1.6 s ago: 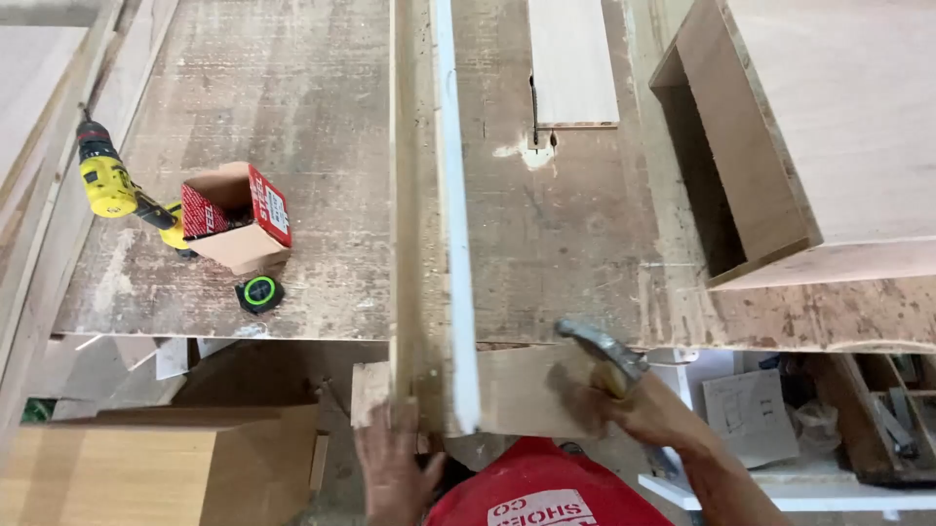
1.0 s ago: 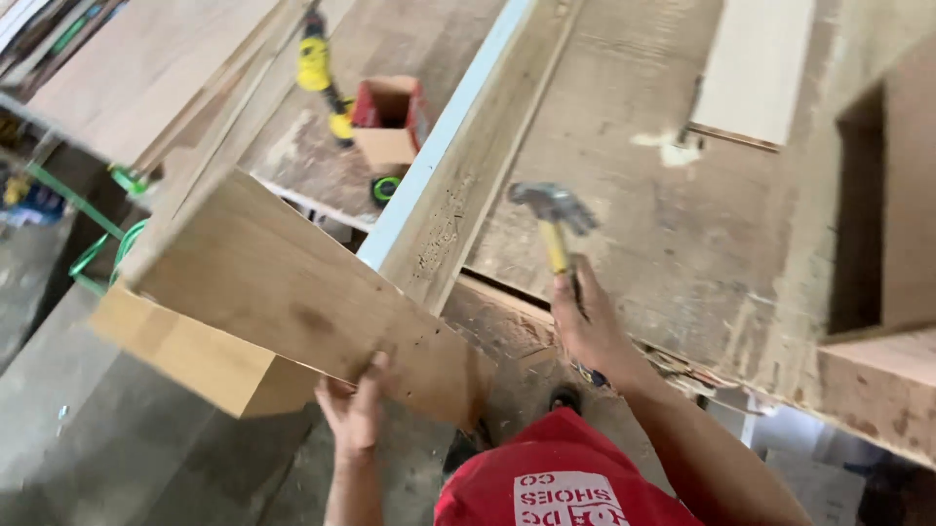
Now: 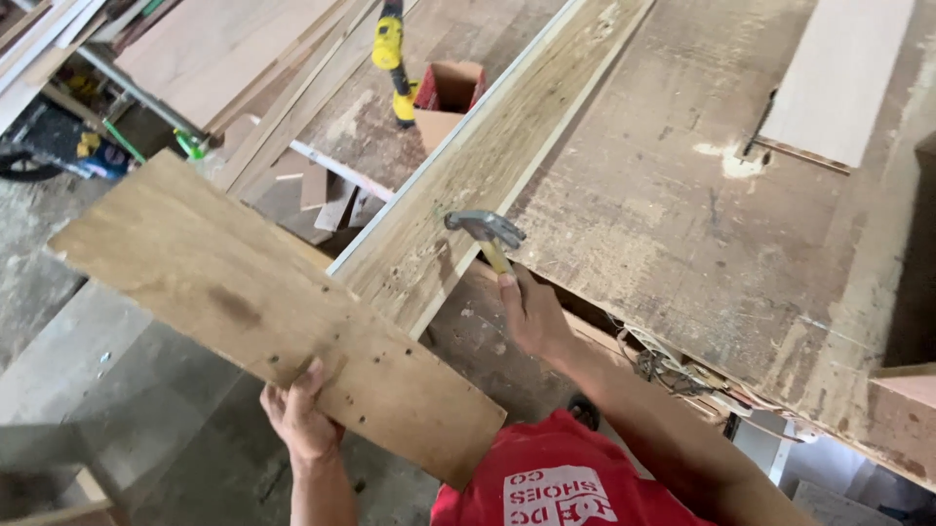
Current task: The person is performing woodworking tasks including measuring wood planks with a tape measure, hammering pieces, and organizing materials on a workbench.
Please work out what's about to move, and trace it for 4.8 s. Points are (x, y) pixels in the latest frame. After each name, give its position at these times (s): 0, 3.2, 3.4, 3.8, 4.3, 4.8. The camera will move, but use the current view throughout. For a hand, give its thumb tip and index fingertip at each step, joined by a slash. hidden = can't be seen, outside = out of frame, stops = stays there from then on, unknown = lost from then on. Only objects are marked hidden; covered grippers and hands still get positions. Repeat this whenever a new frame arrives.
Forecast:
claw hammer with yellow and black handle: (505, 269) (580, 123) (583, 134) (694, 269) (793, 341) (793, 341)
long wooden saw fence with crosspiece: (512, 124) hidden (405, 264) (471, 151) (641, 150) (664, 150)
right hand: (498, 279)/(495, 293) (581, 106)/(572, 136) (582, 119)/(575, 147) (673, 269)/(690, 282) (727, 407)/(708, 409) (708, 386)/(695, 384)

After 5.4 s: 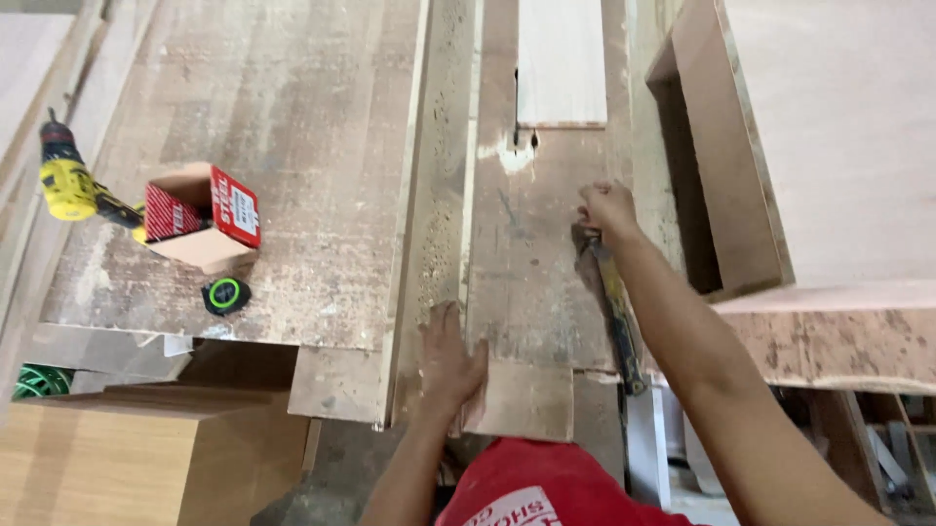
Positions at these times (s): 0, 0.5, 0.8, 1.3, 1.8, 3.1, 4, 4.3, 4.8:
pale plywood plank: (560, 29) (560, 29) outside (561, 16) (614, 156) (307, 173) stops
black and green tape measure: (225, 295) (225, 295) (225, 295) (225, 295) (225, 295) (141, 421) (463, 387) (502, 363) (608, 205)
left hand: (479, 341)/(456, 307) (472, 321)/(453, 285) (472, 318)/(450, 282) (472, 322)/(452, 288) (339, 322)/(310, 304) (77, 422)/(138, 405) (454, 402)/(457, 357) (480, 381)/(480, 345) (415, 295)/(394, 277)
right hand: (584, 187)/(584, 192) (578, 107)/(619, 114) (585, 89)/(625, 104) (596, 140)/(614, 134) (572, 230)/(584, 250) (269, 386)/(298, 376) (447, 386)/(450, 380) (490, 394)/(488, 355) (582, 224)/(579, 202)

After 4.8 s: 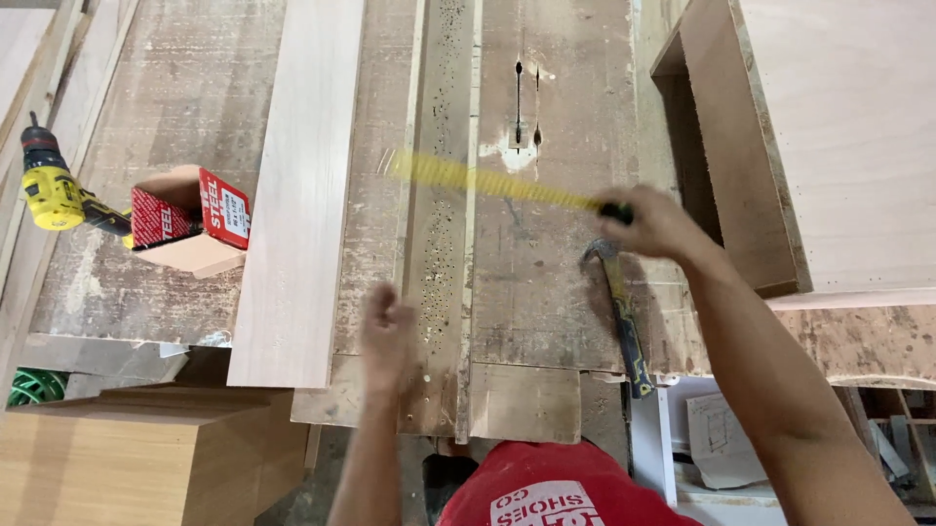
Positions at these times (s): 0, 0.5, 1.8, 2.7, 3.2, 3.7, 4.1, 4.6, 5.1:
black and green tape measure: (619, 213) (660, 144) (661, 119) (660, 119) (661, 120) (661, 116) (662, 118) (662, 121) (618, 200)
left hand: (422, 311)/(399, 290) (478, 340)/(461, 304) (488, 329)/(473, 300) stops
right hand: (593, 234)/(589, 210) (641, 160)/(648, 139) (647, 128)/(647, 110) (652, 130)/(649, 114) (652, 130)/(650, 111) (656, 130)/(652, 110) (657, 130)/(651, 112) (653, 133)/(650, 112) (599, 203)/(631, 166)

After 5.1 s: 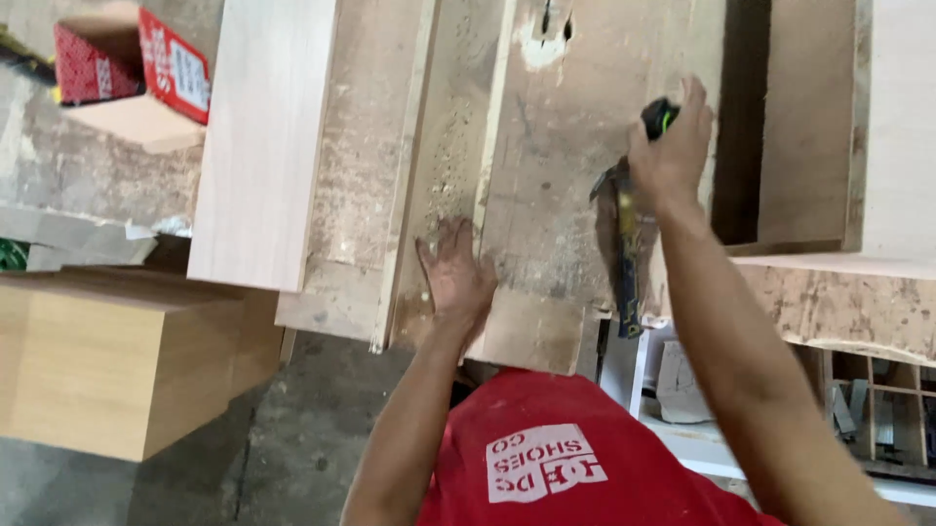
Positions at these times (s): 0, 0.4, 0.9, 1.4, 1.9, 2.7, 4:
claw hammer with yellow and black handle: (626, 245) (626, 245) (580, 256) (522, 218) (529, 207) (488, 226) (511, 29)
long wooden saw fence with crosspiece: (461, 73) (452, 102) (455, 99) (458, 87) (457, 80) (458, 86) (462, 47)
black and green tape measure: (661, 118) (684, 198) (677, 207) stops
left hand: (486, 257)/(469, 225) (476, 327)/(454, 287) (465, 328)/(454, 288) (471, 327)/(454, 284) stops
right hand: (636, 120)/(687, 76) (611, 252)/(654, 249) (563, 289)/(554, 296) (522, 231)/(501, 244) (528, 218)/(505, 229) (504, 291)/(493, 243) (519, 85)/(512, 35)

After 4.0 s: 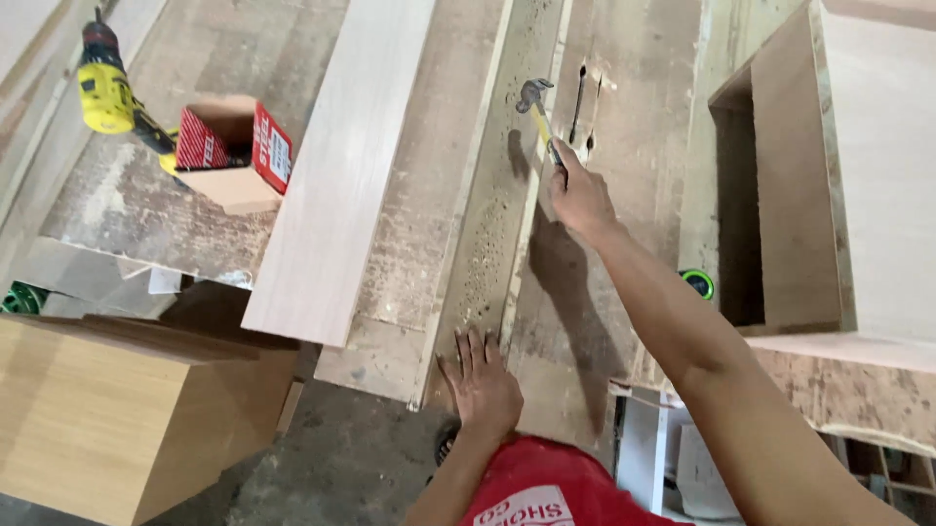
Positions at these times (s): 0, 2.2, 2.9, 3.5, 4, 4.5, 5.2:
claw hammer with yellow and black handle: (547, 136) hidden (443, 126) stops
long wooden saw fence with crosspiece: (506, 146) (518, 91) (523, 192) stops
pale plywood plank: (351, 143) (351, 143) (351, 143) (328, 127) (326, 145) (268, 210) (446, 334)
left hand: (503, 378)/(489, 334) (516, 225)/(526, 185) (334, 274)/(277, 277) (261, 270)/(249, 289) (223, 296)/(220, 314) outside outside

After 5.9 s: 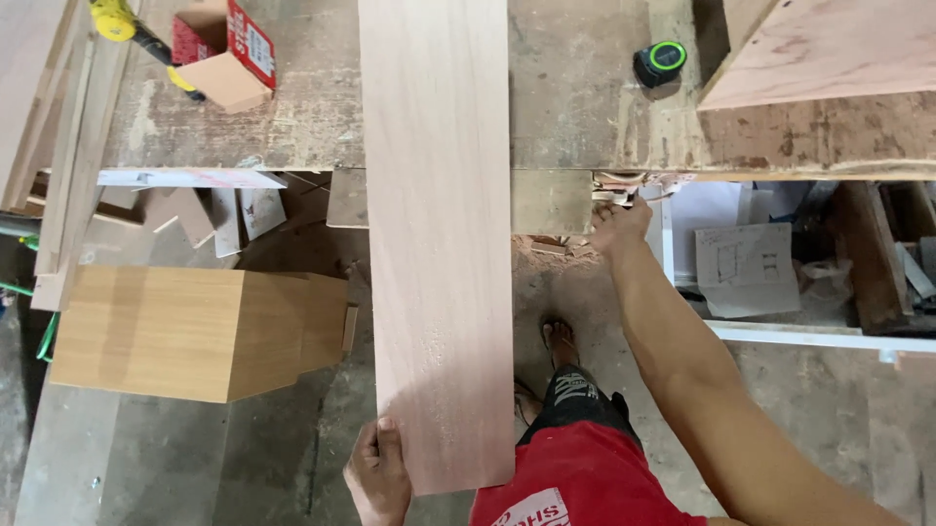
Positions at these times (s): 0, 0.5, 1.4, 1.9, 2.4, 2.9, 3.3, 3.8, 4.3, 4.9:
pale plywood plank: (439, 197) (551, 210) (539, 216) (536, 202) (536, 193) (536, 176) (536, 149) (537, 127) (534, 102) (543, 41)
left hand: (384, 416)/(392, 449) (467, 393)/(477, 410) (484, 384)/(498, 403) (497, 357)/(496, 370) (497, 336)/(479, 348) (498, 314)/(500, 325) (500, 277)/(501, 289) (554, 343)/(531, 275) (555, 305)/(531, 241) (557, 231)/(542, 174)
right hand: (637, 201)/(622, 212) (583, 279)/(592, 253) (572, 273)/(598, 238) (578, 250)/(592, 206) (577, 232)/(597, 192) (577, 207)/(594, 172) (579, 171)/(596, 137) (576, 154)/(597, 123) (576, 124)/(597, 95) (578, 215)/(586, 173)

